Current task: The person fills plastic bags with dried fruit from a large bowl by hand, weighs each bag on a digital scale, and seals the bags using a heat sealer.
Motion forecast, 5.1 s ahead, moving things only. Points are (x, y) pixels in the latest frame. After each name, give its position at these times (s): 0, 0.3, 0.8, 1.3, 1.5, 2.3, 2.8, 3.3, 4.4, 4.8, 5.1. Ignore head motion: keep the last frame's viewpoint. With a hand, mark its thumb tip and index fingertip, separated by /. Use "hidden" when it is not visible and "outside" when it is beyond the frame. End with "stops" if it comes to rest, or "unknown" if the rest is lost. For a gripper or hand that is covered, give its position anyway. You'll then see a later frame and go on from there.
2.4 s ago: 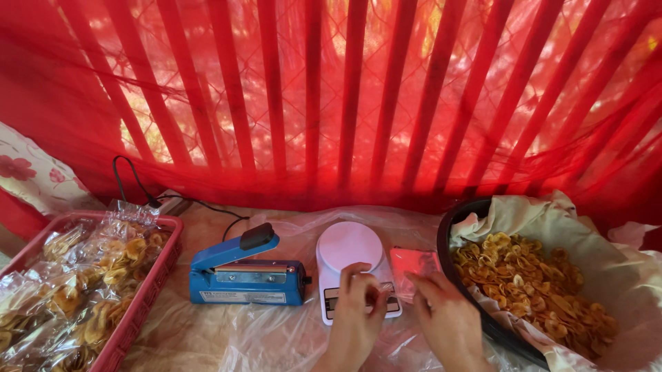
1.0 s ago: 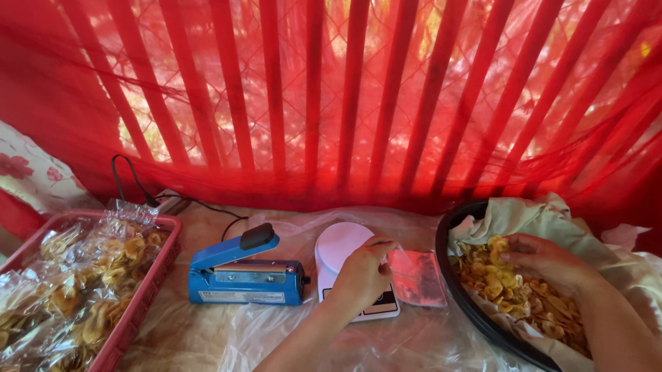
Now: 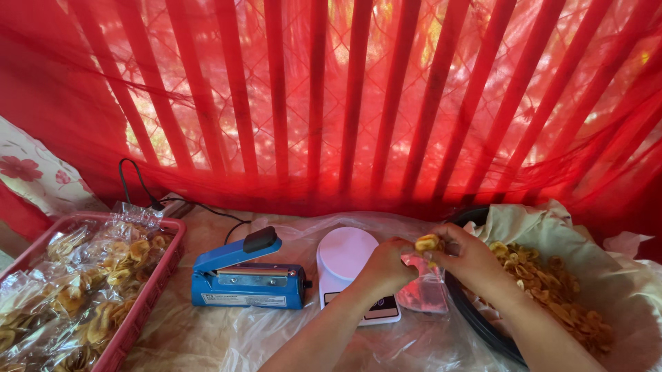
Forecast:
small clear plastic bag: (422, 269) (418, 265) (414, 269) (393, 253) (393, 258) (401, 273) (390, 264) (391, 260) (395, 267) (399, 259) (391, 263)
handful of dried fruit chips: (426, 244) (411, 254) (414, 274) (391, 264) (394, 267) (400, 282) hidden hidden hidden hidden hidden
handful of dried fruit chips: hidden hidden hidden hidden (493, 286) (464, 245) hidden hidden hidden hidden hidden
left hand: (414, 271)/(417, 249) (414, 269)/(417, 258) (408, 266)/(413, 245) (392, 249)/(397, 237) (393, 250)/(398, 236) (402, 265)/(407, 248) (391, 256)/(399, 249) (390, 249)/(390, 241) (396, 257)/(404, 245) (386, 254)/(387, 244) (377, 256)/(382, 242)
right hand: (426, 253)/(426, 238) (422, 257)/(424, 240) (427, 259)/(420, 247) (478, 289)/(474, 265) (498, 296)/(492, 277) (476, 252)/(465, 243) (431, 242)/(422, 231) (503, 304)/(497, 283) (414, 255)/(405, 234) (407, 253)/(405, 251) (403, 249)/(400, 245)

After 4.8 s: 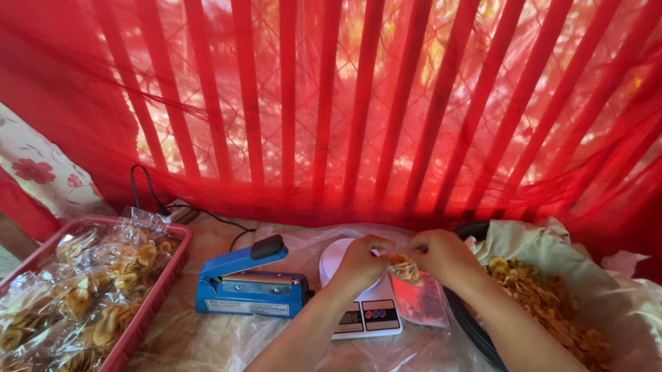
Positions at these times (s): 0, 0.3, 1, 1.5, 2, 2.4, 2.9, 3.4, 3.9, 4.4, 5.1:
small clear plastic bag: (403, 266) (396, 270) (361, 257) (362, 256) (360, 257) (372, 281) (384, 297) (372, 290) (368, 297) (371, 309) (375, 299)
left hand: (391, 261)/(392, 250) (382, 262)/(386, 249) (348, 291)/(353, 274) (334, 286)/(347, 271) (345, 287)/(357, 268) (358, 274)/(350, 265) (380, 306)/(370, 258) (372, 291)/(366, 272) (355, 288)/(368, 287) (351, 286)/(365, 290) (353, 285)/(362, 279)
right hand: (412, 261)/(410, 258) (408, 257)/(405, 252) (395, 277)/(387, 265) (423, 315)/(422, 304) (391, 298)/(376, 274) (390, 274)/(393, 269) (391, 296)/(391, 285) (404, 267)/(407, 251) (385, 292)/(379, 289) (391, 289)/(388, 287) (401, 282)/(393, 284)

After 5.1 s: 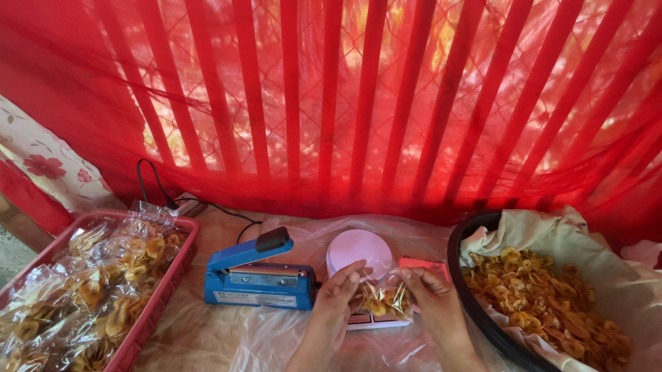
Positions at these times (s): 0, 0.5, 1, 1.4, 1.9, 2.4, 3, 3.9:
small clear plastic bag: (381, 292) (389, 301) (382, 299) (371, 298) (331, 236) (273, 270) (277, 263) (268, 254)
left hand: (358, 278)/(368, 272) (372, 309)/(371, 296) (357, 281)/(368, 283) (348, 275)/(357, 276) (269, 281)/(277, 277) (263, 285)/(264, 273) (273, 279)/(264, 271) (274, 281)/(248, 271)
right hand: (407, 275)/(399, 278) (408, 281)/(400, 281) (410, 282)/(399, 280) (396, 281)/(388, 270) (330, 226)/(331, 222) (284, 278)/(270, 267) (303, 278)/(295, 269) (288, 264)/(279, 246)

